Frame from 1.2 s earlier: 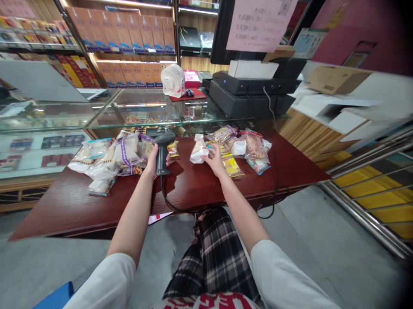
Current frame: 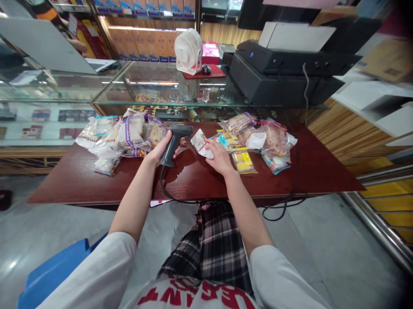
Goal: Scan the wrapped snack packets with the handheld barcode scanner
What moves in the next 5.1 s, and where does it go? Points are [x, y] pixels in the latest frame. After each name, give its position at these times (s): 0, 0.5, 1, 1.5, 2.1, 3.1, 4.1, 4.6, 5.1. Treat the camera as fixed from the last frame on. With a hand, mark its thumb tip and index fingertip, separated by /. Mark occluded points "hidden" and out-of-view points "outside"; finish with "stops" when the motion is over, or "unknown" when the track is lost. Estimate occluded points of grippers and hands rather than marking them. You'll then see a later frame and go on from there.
black handheld barcode scanner: [174, 142] [178, 146] [176, 144] [167, 133] [174, 138] [189, 138] [214, 137] [209, 135] [205, 136]
white-ended pastry packet: [202, 144] [201, 146] [200, 145] [224, 136] [203, 139] [220, 131] stops
small yellow snack packet: [183, 142] [183, 142] [183, 142] [183, 142] [183, 142] [183, 142] [177, 134] [172, 132] [171, 131]
left hand: [171, 127]/[183, 144] [179, 133]/[185, 148] [175, 130]/[185, 147] [159, 122]/[177, 136] [169, 130]/[181, 134] [184, 138]/[186, 137] [181, 139]/[178, 138] [162, 127]/[165, 130] [165, 127]/[167, 128]
right hand: [208, 158]/[204, 152] [208, 159]/[204, 153] [208, 158]/[203, 151] [226, 140]/[239, 132] [208, 148]/[209, 138] [189, 145]/[190, 138] [208, 130]/[207, 132] [205, 131]/[201, 134] [202, 134]/[198, 137]

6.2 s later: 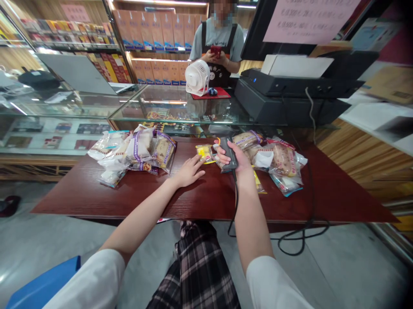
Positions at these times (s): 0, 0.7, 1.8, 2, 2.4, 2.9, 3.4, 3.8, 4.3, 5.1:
black handheld barcode scanner: [227, 149] [228, 149] [236, 146] [236, 146] [234, 146] [199, 149] [163, 137] [148, 156] [156, 171] [162, 174]
purple-trimmed clear snack bag: [164, 151] [164, 151] [164, 151] [164, 151] [164, 151] [164, 151] [164, 154] [164, 155] [201, 158] [201, 156]
left hand: [203, 171]/[205, 159] [213, 165]/[212, 158] [210, 163]/[210, 152] [211, 163]/[210, 152] [208, 159]/[206, 150] [198, 145]/[202, 145] [162, 135]/[171, 140] [148, 152]/[157, 154] [155, 165]/[167, 167] [162, 166]/[171, 175]
right hand: [225, 140]/[216, 142] [226, 139]/[217, 140] [240, 136]/[231, 136] [240, 136]/[231, 136] [237, 136]/[229, 139] [201, 153]/[200, 146] [177, 160]/[179, 146] [168, 169]/[165, 149] [213, 170]/[205, 155] [209, 166]/[203, 154]

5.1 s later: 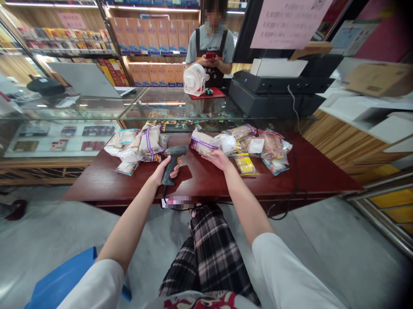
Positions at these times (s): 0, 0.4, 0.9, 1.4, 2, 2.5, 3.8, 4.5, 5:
black handheld barcode scanner: [172, 161] [167, 159] [125, 149] [115, 153] [132, 156] [156, 167] [146, 167] [138, 165] [140, 166]
purple-trimmed clear snack bag: [205, 144] [207, 145] [207, 146] [205, 153] stops
purple-trimmed clear snack bag: [150, 140] [150, 140] [150, 140] [150, 139] [164, 145] [182, 156] [222, 125] [220, 133] [220, 133]
purple-trimmed clear snack bag: [151, 157] [151, 157] [151, 157] [151, 157] [151, 157] [151, 157] [151, 157] [162, 150] [179, 161]
left hand: [173, 154]/[179, 162] [165, 153]/[175, 157] [123, 146]/[130, 152] [108, 149]/[120, 154] [128, 153]/[137, 160] [153, 163]/[161, 169] [138, 160]/[154, 164] [128, 161]/[145, 161] [131, 161]/[147, 163]
right hand: [210, 154]/[205, 144] [203, 163]/[207, 145] [198, 159]/[199, 147] [146, 148]/[155, 136] [168, 157]/[170, 146] [189, 164]/[188, 152] [217, 139]/[224, 125] [167, 164]/[166, 152] [182, 176]/[183, 167]

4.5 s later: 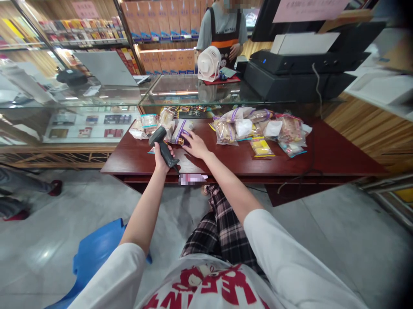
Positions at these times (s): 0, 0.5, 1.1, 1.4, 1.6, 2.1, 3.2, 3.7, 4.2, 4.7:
black handheld barcode scanner: [161, 144] [163, 145] [175, 150] [176, 150] [176, 150] [175, 148] [174, 148] [172, 147] [161, 145] [161, 146]
purple-trimmed clear snack bag: [181, 131] [198, 141] [201, 147] [204, 146] [203, 147] [197, 135] [237, 121] [234, 127] [236, 133] [236, 133]
left hand: [154, 139]/[167, 141] [156, 139]/[170, 143] [173, 141]/[184, 148] [173, 142]/[184, 149] [174, 142]/[184, 150] [171, 141]/[182, 149] [168, 139]/[179, 148] [166, 139]/[177, 149] [151, 141]/[167, 143] [152, 142]/[166, 146]
right hand: [185, 145]/[184, 134] [200, 156]/[201, 148] [202, 158]/[207, 150] [207, 158]/[210, 146] [207, 159]/[211, 147] [204, 151]/[203, 137] [239, 133]/[248, 120] [239, 132]/[238, 122] [198, 137]/[197, 124] [184, 142]/[187, 138]

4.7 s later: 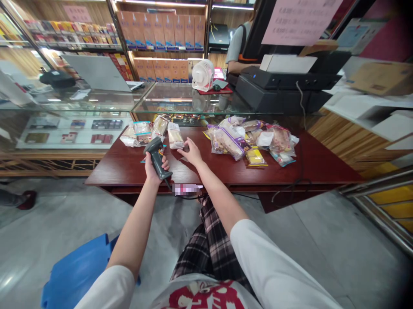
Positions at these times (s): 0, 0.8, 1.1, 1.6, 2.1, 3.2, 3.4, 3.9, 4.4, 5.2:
black handheld barcode scanner: [156, 155] [162, 157] [165, 157] [167, 158] [166, 158] [171, 161] [170, 160] [162, 154] stops
white-ended pastry packet: [175, 136] [181, 144] [181, 139] [185, 146] [186, 146] [193, 147] [193, 148] [210, 120] [214, 125] [202, 138]
left hand: [146, 151]/[161, 155] [154, 149]/[169, 155] [159, 148]/[172, 155] [161, 149]/[173, 157] [160, 149]/[173, 157] [168, 153]/[177, 161] [167, 153]/[177, 161] [154, 147]/[169, 154] [153, 148]/[167, 154] [156, 149]/[166, 152]
right hand: [179, 151]/[182, 146] [189, 162]/[190, 158] [180, 159]/[186, 145] [194, 160]/[192, 147] [190, 162]/[192, 147] [203, 143]/[199, 145] [203, 143]/[199, 145] [212, 137]/[213, 128] [212, 142]/[213, 128] [195, 149]/[190, 143]

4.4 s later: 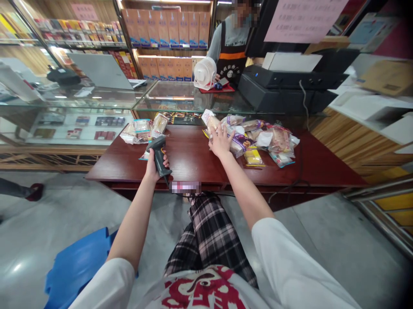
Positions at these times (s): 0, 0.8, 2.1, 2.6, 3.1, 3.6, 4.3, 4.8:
black handheld barcode scanner: [159, 154] [159, 152] [147, 153] [156, 156] [157, 157] [150, 153] [138, 156] [139, 156]
white-ended pastry packet: [212, 124] [199, 136] [195, 131] stops
small teal-edged snack packet: [145, 155] [145, 155] [185, 144] [180, 145] [179, 145] [190, 137] [207, 131] [202, 145]
left hand: [150, 145]/[164, 152] [153, 146]/[163, 150] [138, 148]/[154, 151] [149, 148]/[163, 154] [150, 148]/[164, 156] [139, 147]/[157, 150] [126, 154]/[142, 152] [129, 154]/[142, 151]
right hand: [210, 140]/[211, 127] [192, 148]/[188, 141] [185, 151]/[191, 134] [181, 150]/[184, 137] [181, 151]/[182, 138] [195, 137]/[201, 125] [195, 135]/[194, 129] [154, 143]/[152, 131]

